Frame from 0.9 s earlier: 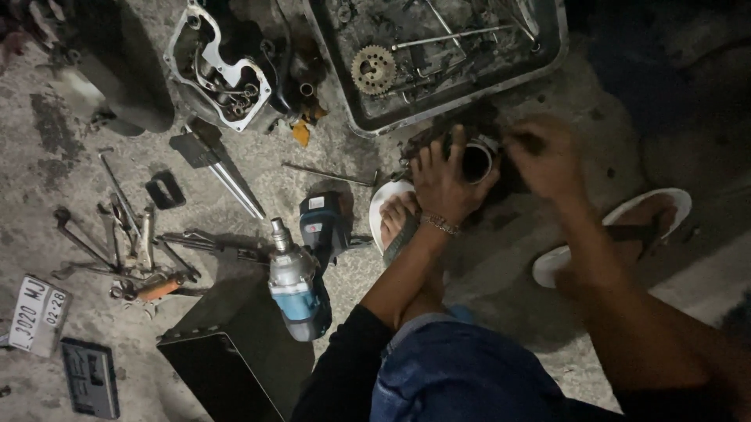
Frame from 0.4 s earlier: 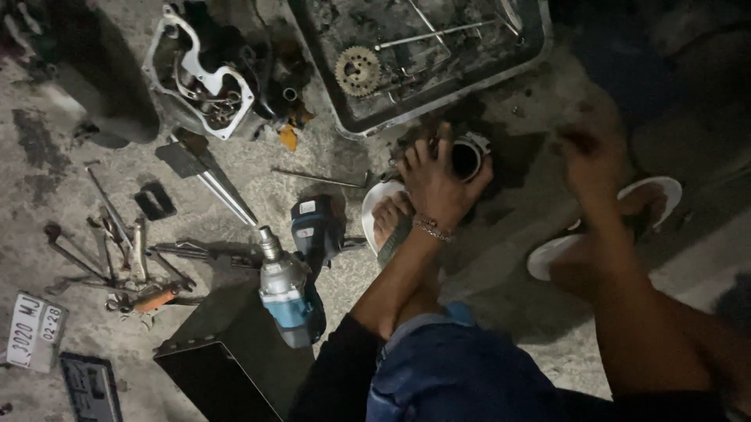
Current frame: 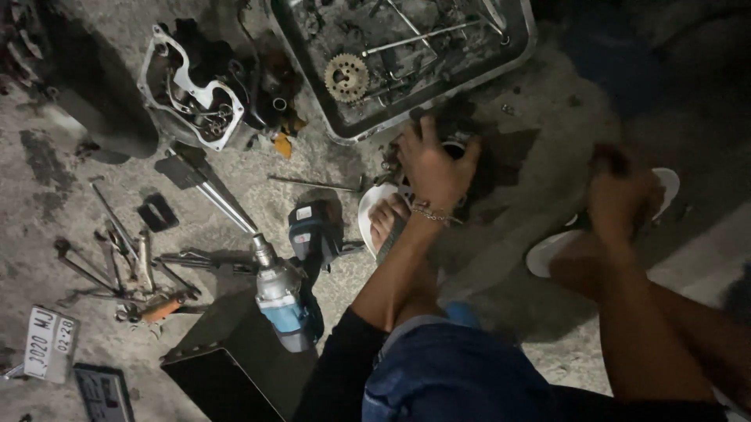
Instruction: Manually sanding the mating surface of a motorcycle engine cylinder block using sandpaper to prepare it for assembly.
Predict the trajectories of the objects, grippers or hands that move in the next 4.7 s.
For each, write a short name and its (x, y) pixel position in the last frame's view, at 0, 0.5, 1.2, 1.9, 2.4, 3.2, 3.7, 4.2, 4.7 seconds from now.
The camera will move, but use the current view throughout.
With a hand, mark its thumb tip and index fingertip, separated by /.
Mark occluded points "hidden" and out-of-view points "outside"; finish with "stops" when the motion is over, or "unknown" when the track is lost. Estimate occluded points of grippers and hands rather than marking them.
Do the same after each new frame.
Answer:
blue-gray sandpaper sheet: (616, 61) (635, 55) (492, 128) (452, 134) (459, 140) (467, 174) (474, 162) (470, 156) (452, 160)
left hand: (476, 141)/(430, 117) (467, 123)/(429, 93) (462, 133)/(461, 138) (431, 138)/(429, 130) (445, 154)/(448, 132) (455, 158)/(449, 135) (458, 156)/(456, 136) (446, 145)/(448, 133) (437, 115)/(438, 111)
right hand: (601, 157)/(625, 166) (686, 95)/(705, 80) (571, 100)/(559, 81) (494, 87)/(498, 74) (450, 155)/(467, 126) (497, 138)/(499, 121) (479, 130)/(489, 122) (487, 101)/(493, 104) (457, 117)/(467, 119)

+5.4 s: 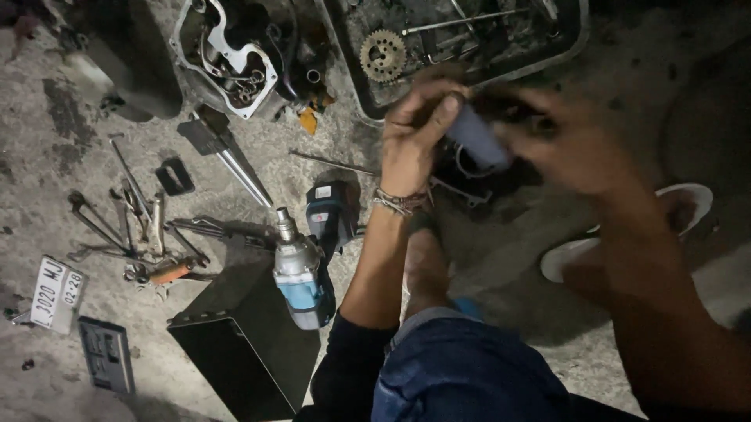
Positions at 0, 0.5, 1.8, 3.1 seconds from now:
blue-gray sandpaper sheet: (476, 135) (503, 141) (515, 164) (546, 112)
left hand: (455, 102)/(462, 92) (474, 123)/(468, 81) (505, 143)/(510, 138) (521, 135)/(511, 147)
right hand: (496, 119)/(491, 101) (506, 125)/(519, 103) (521, 129)/(527, 121) (526, 99)/(550, 89)

